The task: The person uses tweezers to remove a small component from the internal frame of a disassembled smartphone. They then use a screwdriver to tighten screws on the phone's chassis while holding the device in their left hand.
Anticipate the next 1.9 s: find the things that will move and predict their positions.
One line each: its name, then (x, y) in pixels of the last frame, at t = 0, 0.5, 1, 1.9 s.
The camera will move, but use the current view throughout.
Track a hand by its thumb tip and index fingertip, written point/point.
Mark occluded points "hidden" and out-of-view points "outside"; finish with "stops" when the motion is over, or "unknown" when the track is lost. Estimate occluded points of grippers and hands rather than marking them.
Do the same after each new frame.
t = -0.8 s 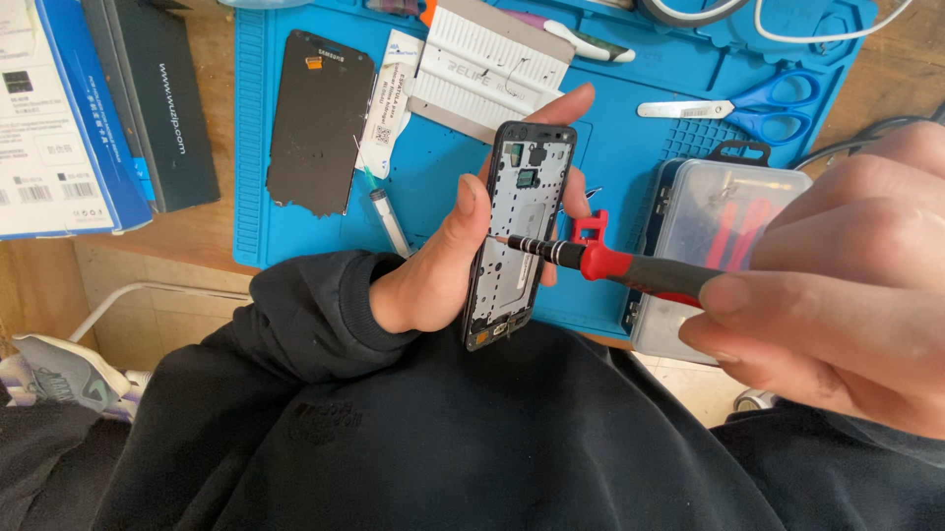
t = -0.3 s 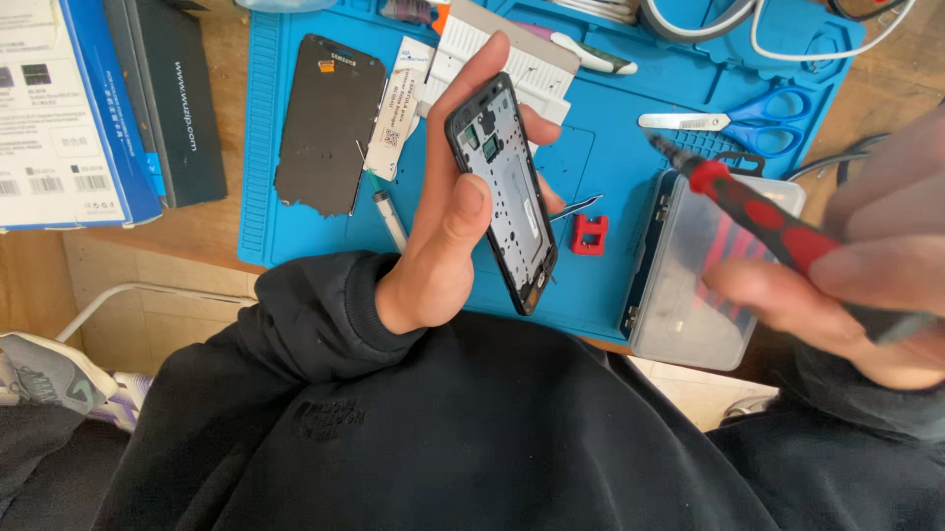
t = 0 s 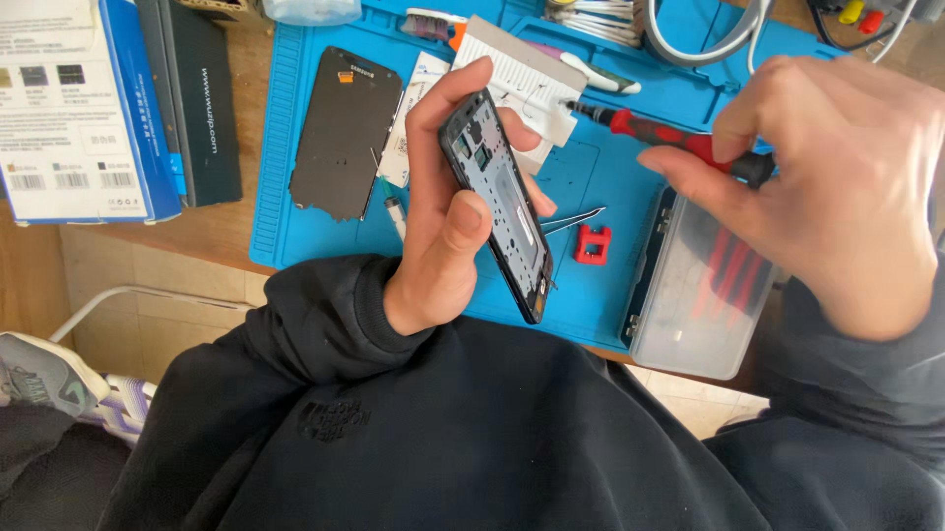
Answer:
disassembled smartphone frame: (499, 204) (509, 202) (521, 205) (547, 204)
left hand: (464, 216)/(469, 82) (487, 209)/(478, 89) (537, 223)/(502, 107) (560, 250)/(552, 155)
right hand: (642, 161)/(739, 146) (623, 204)/(669, 142) (547, 247)/(555, 235) (591, 221)/(560, 173)

